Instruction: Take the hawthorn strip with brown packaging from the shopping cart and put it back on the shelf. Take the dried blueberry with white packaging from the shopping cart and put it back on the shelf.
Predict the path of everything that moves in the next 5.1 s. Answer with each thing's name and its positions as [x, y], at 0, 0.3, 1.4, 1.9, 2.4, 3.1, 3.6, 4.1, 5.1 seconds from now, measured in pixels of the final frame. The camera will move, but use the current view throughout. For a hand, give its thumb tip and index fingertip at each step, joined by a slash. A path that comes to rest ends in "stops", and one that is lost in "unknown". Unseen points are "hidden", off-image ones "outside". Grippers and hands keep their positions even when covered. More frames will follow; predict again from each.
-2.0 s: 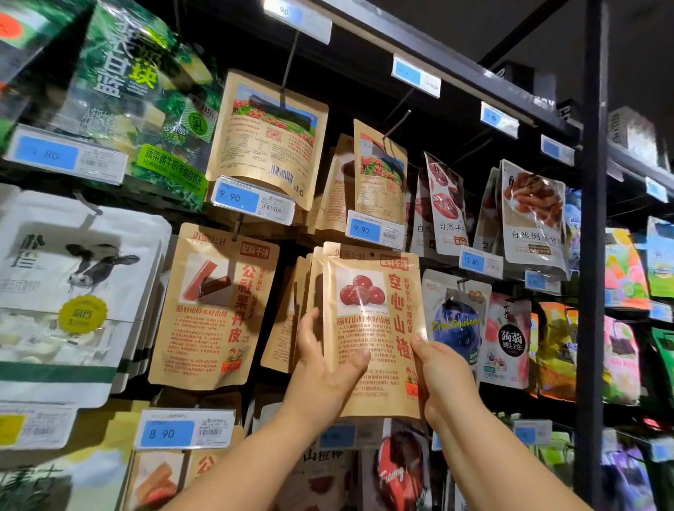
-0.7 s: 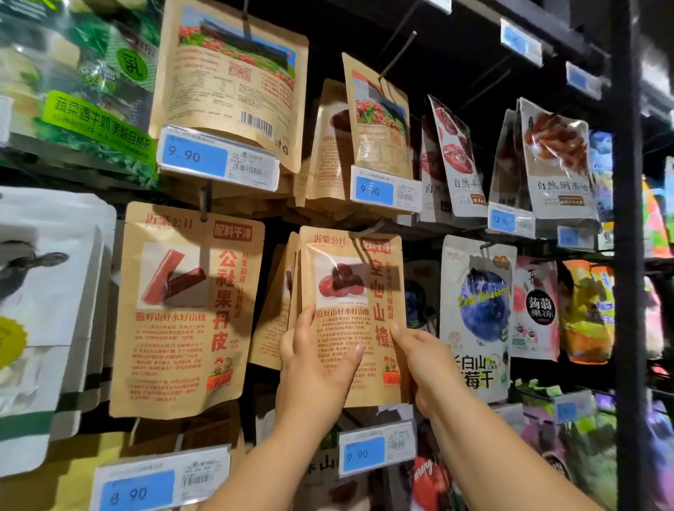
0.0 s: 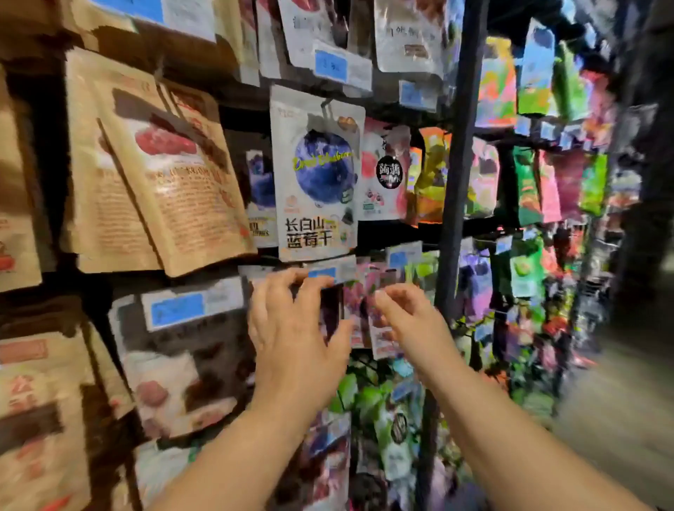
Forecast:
left hand: [349, 312]/[327, 280] outside outside outside outside outside outside outside outside
right hand: [372, 293]/[375, 302] [516, 466]/[527, 493] outside outside outside outside outside unknown

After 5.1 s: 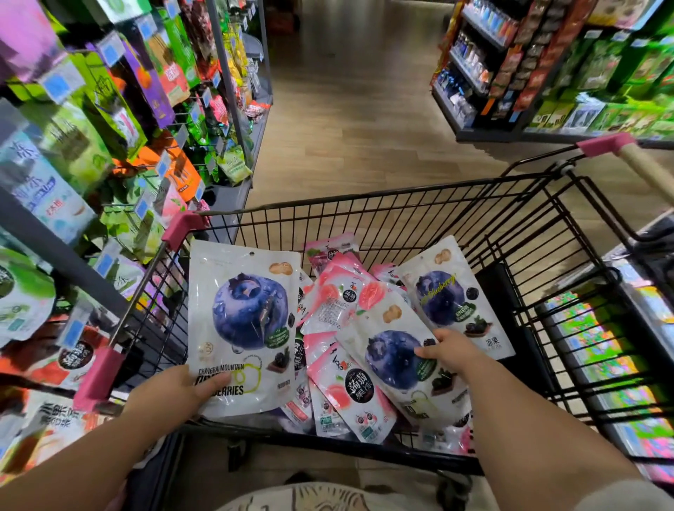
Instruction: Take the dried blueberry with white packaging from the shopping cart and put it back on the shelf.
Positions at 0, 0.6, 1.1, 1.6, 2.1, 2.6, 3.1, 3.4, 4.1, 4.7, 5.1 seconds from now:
white dried blueberry pouch: [244, 327] [148, 277] outside hidden hidden hidden hidden hidden hidden hidden hidden
white dried blueberry pouch: [402, 363] [240, 256] hidden hidden hidden hidden hidden hidden hidden hidden hidden
left hand: [234, 370]/[209, 388] [174, 331]/[172, 339] outside unknown
right hand: [408, 351]/[425, 339] [335, 232]/[332, 221] outside outside unknown

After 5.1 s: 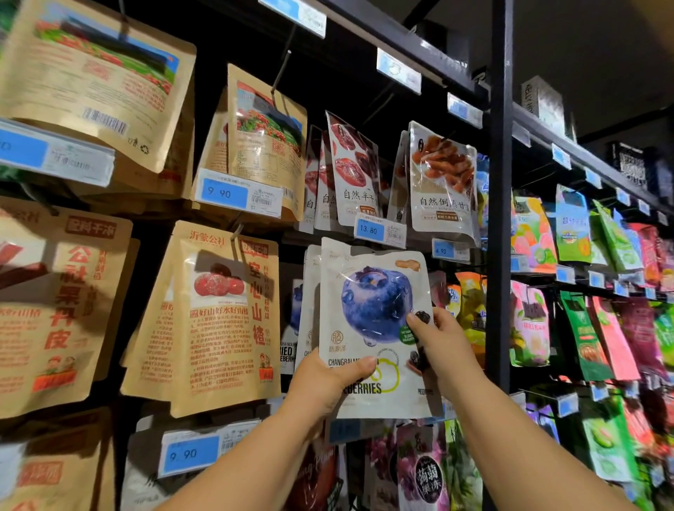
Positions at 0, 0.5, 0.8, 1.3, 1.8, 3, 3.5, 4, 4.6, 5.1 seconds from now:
white dried blueberry pouch: [377, 329] [377, 327] [374, 323] [348, 321] [345, 325] hidden hidden hidden hidden [329, 324]
left hand: [375, 365]/[366, 347] [374, 365]/[365, 344] [371, 357]/[362, 339] [348, 344]/[335, 338] [336, 365]/[322, 369] outside unknown
right hand: [404, 312]/[408, 312] [407, 313]/[409, 309] [403, 309]/[405, 307] [371, 326]/[394, 311] [361, 353]/[379, 342] unknown

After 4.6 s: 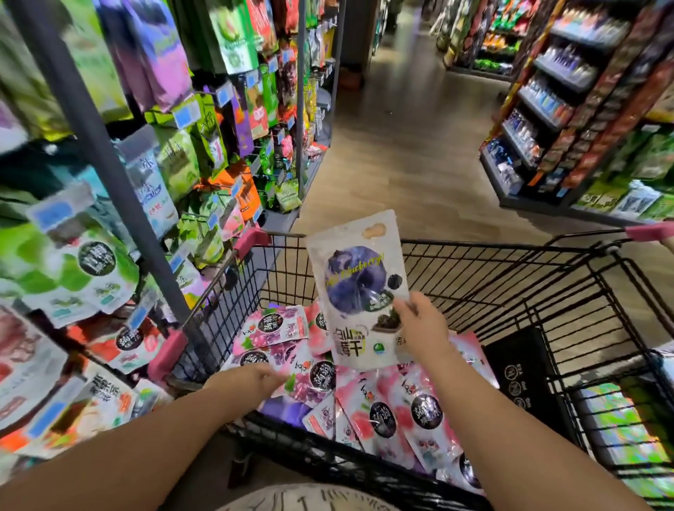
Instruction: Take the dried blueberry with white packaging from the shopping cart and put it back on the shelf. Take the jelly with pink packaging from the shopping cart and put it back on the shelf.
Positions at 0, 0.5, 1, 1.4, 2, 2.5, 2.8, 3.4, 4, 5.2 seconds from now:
white dried blueberry pouch with yellow script: [360, 290] [152, 229] outside hidden hidden hidden hidden hidden hidden hidden
left hand: [291, 373]/[280, 388] [209, 308]/[205, 283] outside outside unknown
right hand: [396, 300]/[400, 313] [256, 233]/[249, 242] [52, 118]/[43, 127] outside unknown

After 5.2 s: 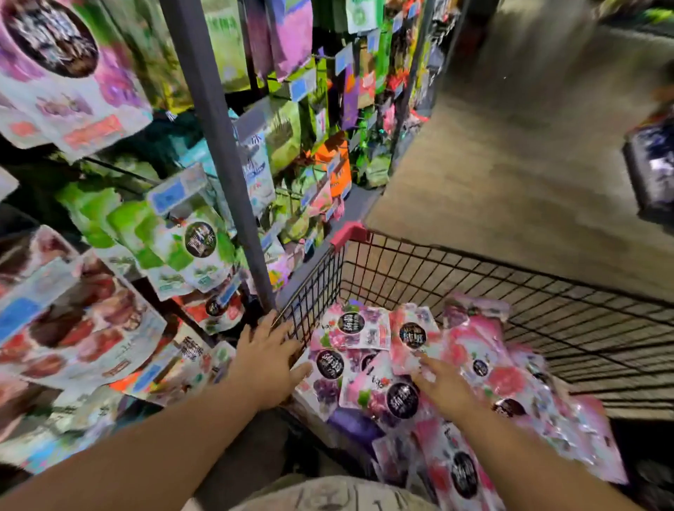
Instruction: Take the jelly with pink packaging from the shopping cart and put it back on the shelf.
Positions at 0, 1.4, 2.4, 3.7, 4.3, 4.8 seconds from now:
pink peach jelly pouch: [455, 469] [457, 412] [474, 382] [367, 287] [356, 295] [356, 299]
pink peach jelly pouch: hidden [471, 354] [471, 354] [471, 354] [461, 370] [457, 376]
left hand: [313, 361]/[302, 339] [332, 312]/[321, 313] [347, 312]/[334, 315] [354, 297]/[319, 316] [345, 304]/[313, 314] [341, 307]/[310, 321]
right hand: [411, 374]/[418, 360] [447, 378]/[447, 357] [443, 351]/[445, 349] [363, 236]/[361, 235] [459, 360]/[468, 359] [456, 380]/[471, 404]

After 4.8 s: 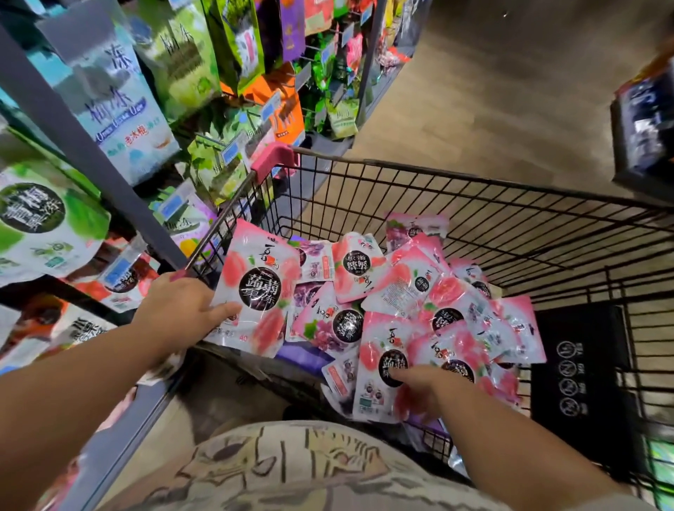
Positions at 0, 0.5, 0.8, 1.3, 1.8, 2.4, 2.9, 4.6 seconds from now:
pink peach jelly pouch: [256, 289] [256, 289] [255, 287] [252, 273] [30, 88] hidden hidden hidden
pink peach jelly pouch: [388, 367] [360, 360] [354, 350] [350, 246] outside hidden hidden hidden
left hand: [238, 298]/[195, 317] [239, 300]/[196, 316] [245, 297]/[198, 314] [226, 271]/[220, 295] outside/[11, 135] unknown
right hand: [386, 372]/[401, 395] [366, 382]/[376, 379] [375, 354]/[378, 352] [382, 258]/[376, 254] [246, 102]/[234, 112] outside outside unknown

